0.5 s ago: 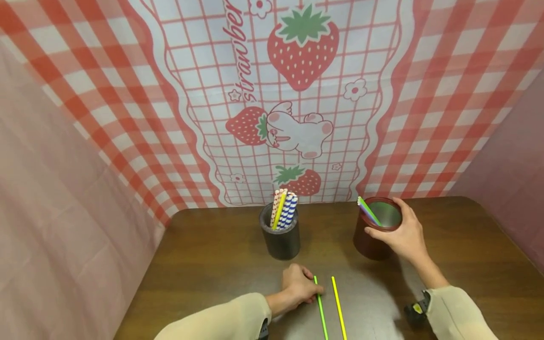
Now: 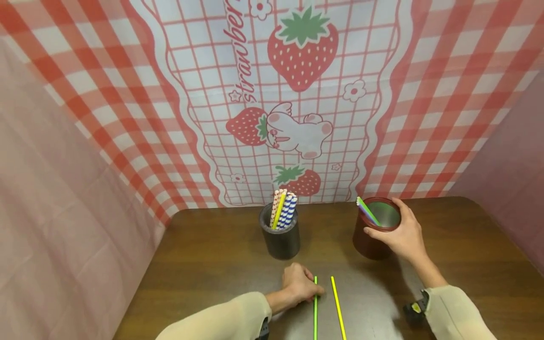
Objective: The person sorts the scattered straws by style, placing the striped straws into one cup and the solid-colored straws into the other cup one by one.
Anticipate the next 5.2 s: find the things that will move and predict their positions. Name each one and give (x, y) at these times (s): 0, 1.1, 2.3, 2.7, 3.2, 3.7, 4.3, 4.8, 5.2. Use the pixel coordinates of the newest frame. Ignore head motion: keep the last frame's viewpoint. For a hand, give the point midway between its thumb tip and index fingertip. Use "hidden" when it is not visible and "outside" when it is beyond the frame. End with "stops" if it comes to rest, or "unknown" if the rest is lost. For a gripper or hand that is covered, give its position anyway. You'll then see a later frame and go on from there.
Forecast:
green plastic straw: (315, 310) (337, 253) (359, 197) (364, 207) (366, 211) (370, 215) hidden hidden hidden
left hand: (323, 286) (335, 214) (348, 172) (355, 187) (359, 196) (361, 204) (348, 246) (343, 291) (343, 291)

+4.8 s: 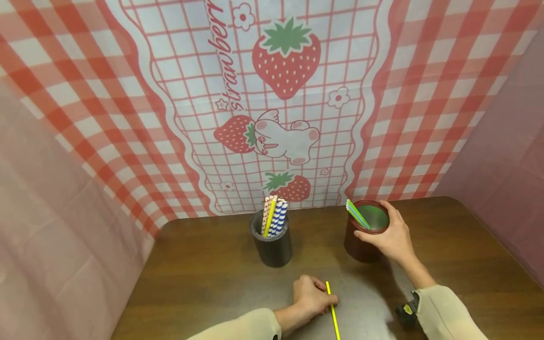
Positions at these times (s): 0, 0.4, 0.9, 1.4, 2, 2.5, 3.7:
yellow plastic straw: (333, 312) (329, 313) (331, 304) (337, 264) (334, 202) (344, 199) (357, 217)
left hand: (336, 295) (335, 295) (334, 279) (333, 228) (321, 177) (331, 179) (354, 209)

